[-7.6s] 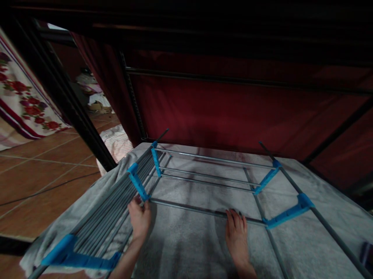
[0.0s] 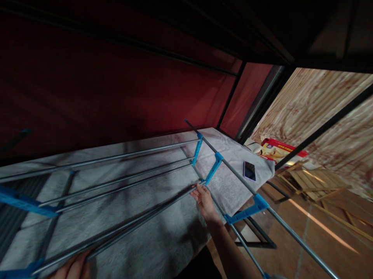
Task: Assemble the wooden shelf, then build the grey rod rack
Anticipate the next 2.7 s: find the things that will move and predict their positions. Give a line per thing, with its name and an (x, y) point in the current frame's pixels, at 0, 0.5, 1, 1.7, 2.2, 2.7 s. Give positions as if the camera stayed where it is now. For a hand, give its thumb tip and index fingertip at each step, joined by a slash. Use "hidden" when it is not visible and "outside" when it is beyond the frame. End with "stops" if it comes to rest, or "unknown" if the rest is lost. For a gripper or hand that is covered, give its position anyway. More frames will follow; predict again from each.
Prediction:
grey metal rod: (140, 222) (126, 230) (144, 220) (145, 221) (148, 216) (145, 210)

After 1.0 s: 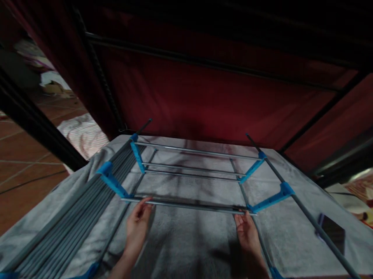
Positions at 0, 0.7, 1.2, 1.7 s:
grey metal rod: (189, 207) (189, 208) (192, 205) (192, 199)
left hand: (151, 204)/(150, 199) (152, 203)/(145, 209) (147, 194)/(142, 195) (144, 184)/(141, 186)

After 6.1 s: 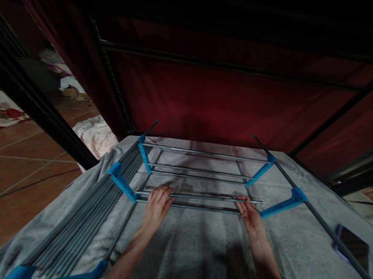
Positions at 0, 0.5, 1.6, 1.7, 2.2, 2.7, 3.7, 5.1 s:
grey metal rod: (199, 197) (202, 198) (199, 198) (199, 197) (201, 201) (200, 198) (201, 196) (198, 189)
right hand: (248, 204)/(248, 202) (248, 205)/(248, 202) (248, 204)/(249, 204) (248, 204)/(249, 203) (249, 203)/(249, 203) (249, 204)/(250, 203) (248, 203)/(249, 202) (258, 189)/(257, 190)

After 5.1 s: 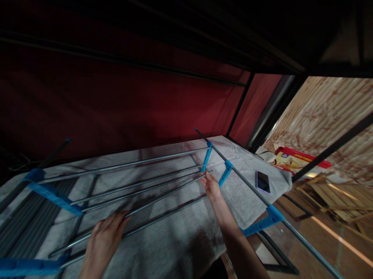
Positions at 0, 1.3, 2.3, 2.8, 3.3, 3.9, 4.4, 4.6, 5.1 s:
grey metal rod: (154, 201) (155, 189) (155, 187) (156, 186) (156, 186) (155, 185) (154, 184) stops
left hand: (126, 222)/(130, 215) (128, 212)/(127, 204) (129, 208)/(129, 201) (129, 206)/(128, 200) (130, 205)/(129, 200) (130, 203)/(128, 197) (128, 201)/(127, 195) (126, 199)/(126, 193) (126, 196)/(124, 190)
right hand: (207, 174)/(207, 175) (200, 161)/(201, 163) (200, 160)/(200, 161) (200, 159)/(200, 161) (200, 159)/(200, 160) (206, 162)/(207, 161) (207, 164)/(209, 156) stops

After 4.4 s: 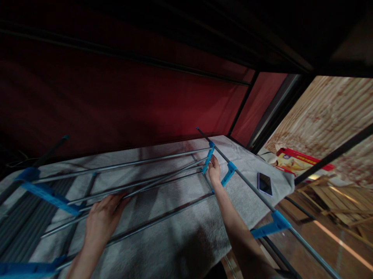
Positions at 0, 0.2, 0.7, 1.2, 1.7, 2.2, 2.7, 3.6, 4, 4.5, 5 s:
grey metal rod: (154, 184) (154, 184) (153, 182) (152, 179) (152, 177) (152, 177) (153, 176) (148, 178) stops
grey rod rack with blue connectors: (161, 218) (161, 217) (162, 217) (162, 218) (163, 217) (163, 217) (163, 217) (155, 223) stops
left hand: (127, 202)/(126, 195) (125, 200)/(125, 193) (125, 196)/(123, 190) (122, 193)/(123, 186) (123, 190)/(124, 183) (124, 188)/(124, 182) (124, 188)/(125, 182) (125, 189)/(126, 185) (124, 189)/(127, 184) (57, 211)/(27, 212) (15, 206)/(43, 195)
right hand: (209, 164)/(211, 156) (210, 165)/(211, 156) (209, 165)/(211, 156) (209, 166)/(211, 156) (210, 165)/(211, 155) (210, 165)/(211, 156) (210, 166)/(211, 156) (189, 178)/(182, 167) (177, 174)/(168, 168) stops

